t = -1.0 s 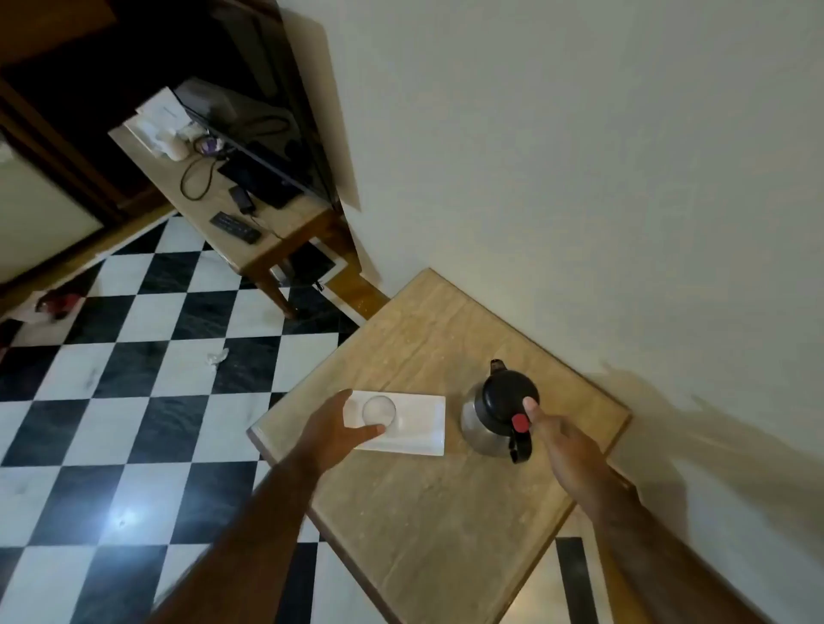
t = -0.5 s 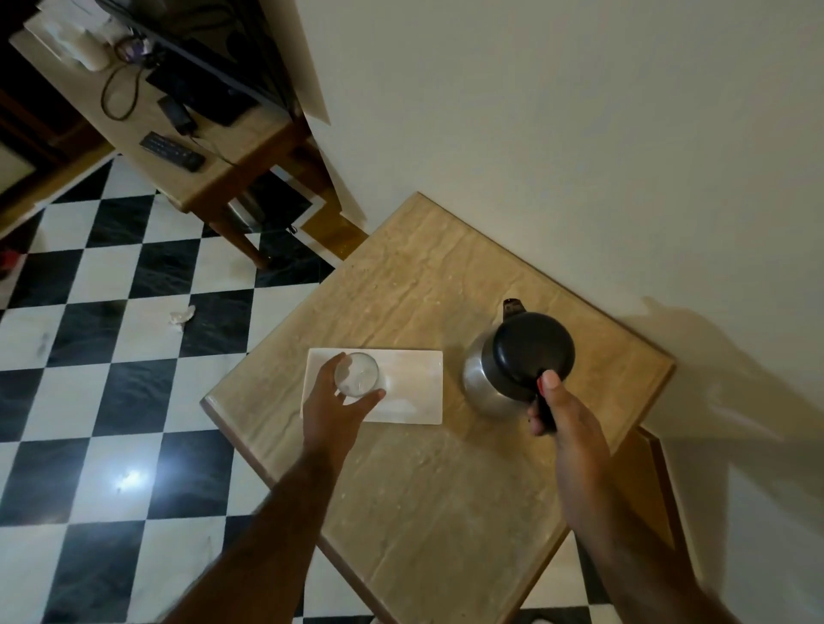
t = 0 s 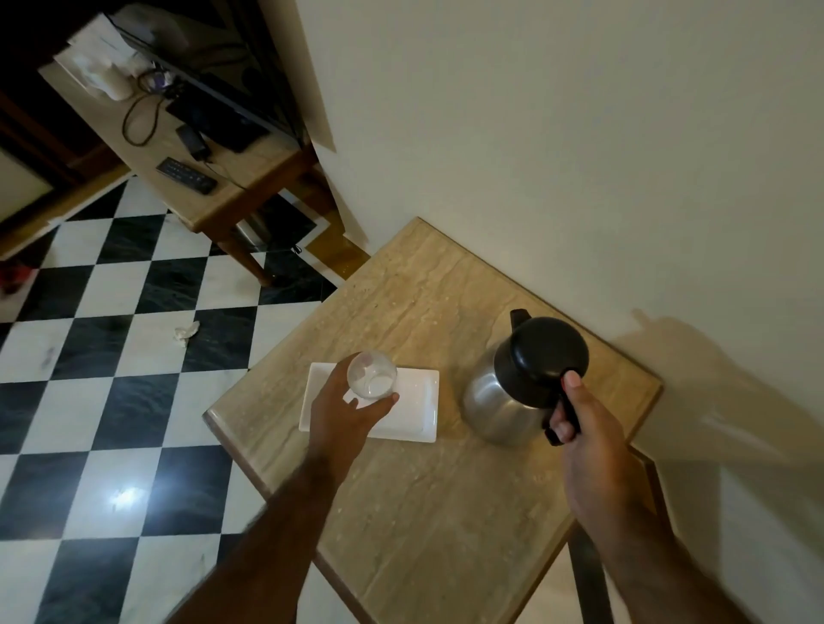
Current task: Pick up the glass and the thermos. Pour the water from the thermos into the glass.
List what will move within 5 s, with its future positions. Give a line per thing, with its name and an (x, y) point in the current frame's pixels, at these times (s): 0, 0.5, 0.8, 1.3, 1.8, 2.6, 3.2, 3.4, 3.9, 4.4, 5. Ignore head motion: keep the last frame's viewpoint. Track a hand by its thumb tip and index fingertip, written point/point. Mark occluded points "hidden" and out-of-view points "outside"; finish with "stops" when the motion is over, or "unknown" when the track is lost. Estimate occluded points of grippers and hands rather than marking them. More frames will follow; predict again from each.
clear drinking glass: (373, 380) (334, 327) (183, 198) hidden hidden hidden hidden hidden hidden hidden hidden
steel thermos with black lid: (524, 380) (652, 354) hidden hidden hidden hidden hidden hidden hidden hidden hidden
left hand: (397, 392)/(368, 356) (375, 350)/(330, 272) (291, 234)/(209, 59) unknown
right hand: (569, 382)/(549, 411) (801, 279)/(765, 383) unknown

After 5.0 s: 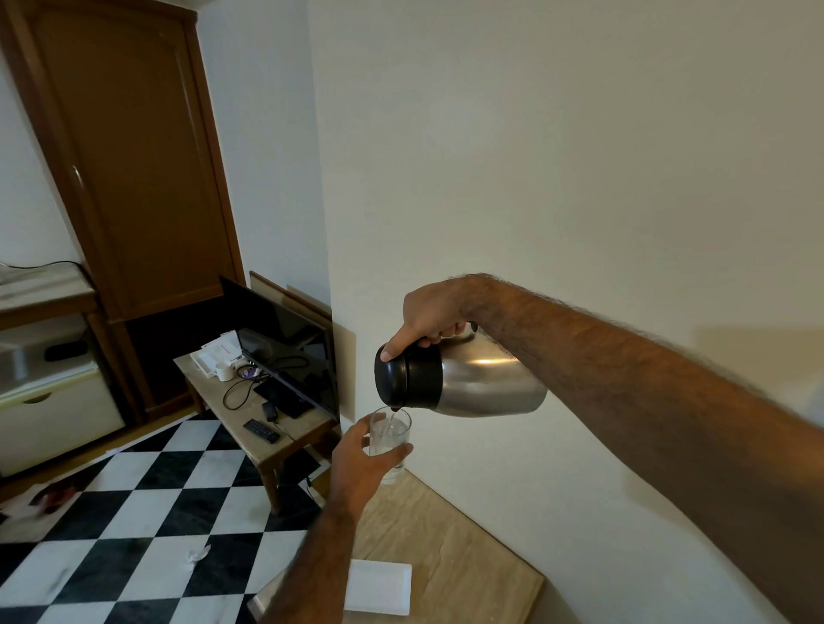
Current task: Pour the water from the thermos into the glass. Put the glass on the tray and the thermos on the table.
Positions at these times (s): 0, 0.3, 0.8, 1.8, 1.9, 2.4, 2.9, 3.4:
clear drinking glass: (389, 441) (389, 443) (388, 445) (380, 444) (377, 447) (376, 497) (373, 540) (366, 569)
steel thermos with black lid: (460, 374) (461, 376) (460, 382) (460, 425) (460, 437) (461, 486) (448, 520) (447, 542)
left hand: (408, 445)/(384, 420) (407, 446)/(383, 422) (407, 447)/(382, 423) (400, 447)/(380, 426) (396, 454)/(380, 434) (398, 508)/(377, 487) (387, 543)/(369, 532) (378, 582)/(364, 560)
right hand: (384, 356)/(425, 342) (383, 356)/(425, 343) (384, 361)/(424, 348) (432, 331)/(468, 377) (453, 361)/(478, 401) (483, 474)/(474, 493) (468, 518)/(456, 530) (466, 550)/(456, 561)

